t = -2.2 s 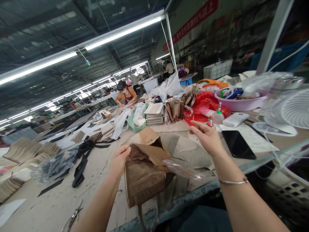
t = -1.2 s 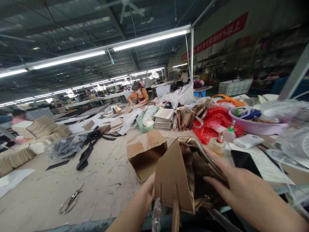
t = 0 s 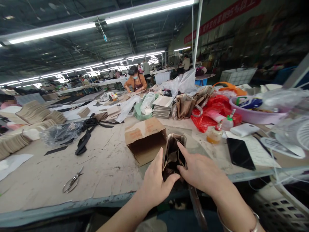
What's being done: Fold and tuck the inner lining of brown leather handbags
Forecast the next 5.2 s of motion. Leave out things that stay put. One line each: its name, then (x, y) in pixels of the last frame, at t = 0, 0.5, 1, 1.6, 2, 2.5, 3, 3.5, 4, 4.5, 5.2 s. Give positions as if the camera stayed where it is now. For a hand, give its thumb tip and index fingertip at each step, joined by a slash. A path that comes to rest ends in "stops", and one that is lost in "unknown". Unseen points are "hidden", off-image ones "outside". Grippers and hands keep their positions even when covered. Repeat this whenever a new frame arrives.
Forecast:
left hand: (171, 175)/(161, 150) (156, 160)/(165, 156) (155, 161)/(162, 156) (158, 158)/(159, 159) (157, 156)/(155, 162) (156, 156)/(159, 149) (156, 154)/(154, 159) (157, 154)/(155, 161) (159, 154)/(157, 159) (166, 158)/(164, 155) (166, 147)/(159, 152)
right hand: (183, 166)/(180, 142) (186, 159)/(185, 138) (171, 156)/(170, 156) (173, 149)/(175, 152) (171, 145)/(174, 148) (170, 145)/(173, 147) (169, 144)/(172, 147) (170, 143)/(169, 139) (170, 144)/(171, 146) (170, 144)/(172, 146) (180, 142)/(176, 133)

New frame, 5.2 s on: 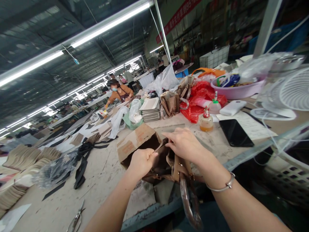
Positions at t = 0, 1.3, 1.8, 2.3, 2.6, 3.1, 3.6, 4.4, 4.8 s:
brown leather handbag: (164, 164) (165, 164) (166, 162) (166, 162) (166, 163) (167, 167) (164, 165) (169, 177) (172, 178)
left hand: (157, 154)/(151, 162) (163, 150)/(162, 143) (159, 142)/(158, 147) (164, 140)/(164, 141) (164, 139)/(162, 144) (158, 140)/(156, 144) (151, 142)/(150, 148) (143, 178)/(143, 157) (168, 153)/(167, 147)
right hand: (168, 144)/(163, 136) (165, 140)/(168, 143) (168, 142)/(169, 122) (172, 144)/(170, 124) (169, 145)/(171, 123) (176, 161)/(176, 127) (183, 160)/(173, 141) (178, 149)/(169, 141) (177, 150)/(171, 140)

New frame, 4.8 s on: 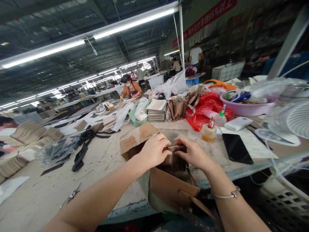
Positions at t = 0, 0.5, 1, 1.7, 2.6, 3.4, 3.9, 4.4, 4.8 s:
left hand: (170, 153)/(170, 147) (168, 154)/(167, 152) (169, 159)/(165, 160) (166, 162)/(168, 156) (170, 162)/(168, 162) (166, 155)/(164, 160) (166, 153)/(163, 158) (166, 157)/(163, 162) (166, 157)/(166, 156)
right hand: (178, 152)/(174, 142) (180, 155)/(178, 147) (180, 155)/(177, 155) (179, 159)/(170, 156) (178, 159)/(171, 160) (176, 155)/(172, 148) (176, 154)/(172, 148) (176, 155)/(171, 155) (175, 155)/(173, 158)

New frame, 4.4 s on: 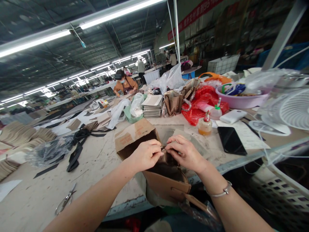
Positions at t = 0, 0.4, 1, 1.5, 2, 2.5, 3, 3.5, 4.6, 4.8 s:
left hand: (162, 153)/(159, 158) (162, 153)/(162, 152) (163, 154)/(165, 156) (161, 149)/(160, 154) (161, 149)/(160, 153) (159, 148)/(158, 153) (158, 149)/(157, 153) (160, 149)/(158, 152) (158, 145)/(157, 148) (157, 145)/(157, 148)
right hand: (172, 150)/(167, 151) (171, 150)/(169, 154) (171, 150)/(169, 153) (170, 152)/(168, 143) (170, 149)/(168, 150) (168, 152)/(164, 141) (169, 151)/(166, 145) (163, 148)/(159, 148) (164, 144)/(161, 145) (163, 148)/(160, 144)

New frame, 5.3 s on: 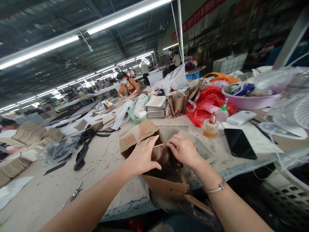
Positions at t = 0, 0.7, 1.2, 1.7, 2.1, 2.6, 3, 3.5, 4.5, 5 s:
brown leather handbag: (166, 173) (157, 172) (162, 171) (162, 170) (162, 171) (164, 171) (163, 172) (164, 172) (159, 171) (161, 172)
left hand: (159, 166)/(158, 138) (148, 156)/(153, 151) (155, 150)/(157, 145) (156, 147)/(157, 145) (157, 145)/(157, 147) (158, 144)/(156, 146) (157, 144)/(155, 146) (157, 145)/(156, 146) (143, 159)/(148, 139) (153, 154)/(155, 140)
right hand: (168, 144)/(168, 147) (167, 147)/(168, 150) (170, 146)/(172, 151) (171, 146)/(173, 151) (171, 146)/(173, 150) (171, 145)/(173, 149) (167, 148)/(173, 150) (166, 146)/(166, 149) (165, 147)/(169, 151) (166, 150)/(169, 154)

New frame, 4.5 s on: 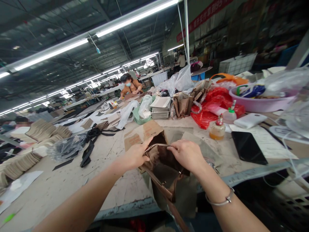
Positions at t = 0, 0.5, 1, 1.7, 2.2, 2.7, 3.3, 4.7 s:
brown leather handbag: (164, 171) (166, 172) (167, 170) (167, 169) (166, 167) (165, 168) (165, 171) (158, 177)
left hand: (148, 159)/(153, 139) (158, 154)/(160, 140) (157, 147)/(155, 148) (157, 143)/(154, 146) (157, 143)/(154, 146) (157, 143)/(154, 145) (151, 158)/(147, 141) (153, 155)/(153, 150)
right hand: (170, 147)/(174, 151) (171, 150)/(175, 155) (172, 149)/(176, 154) (172, 146)/(177, 152) (170, 149)/(176, 151) (166, 146)/(171, 151) (167, 146)/(171, 150) (161, 160)/(171, 161)

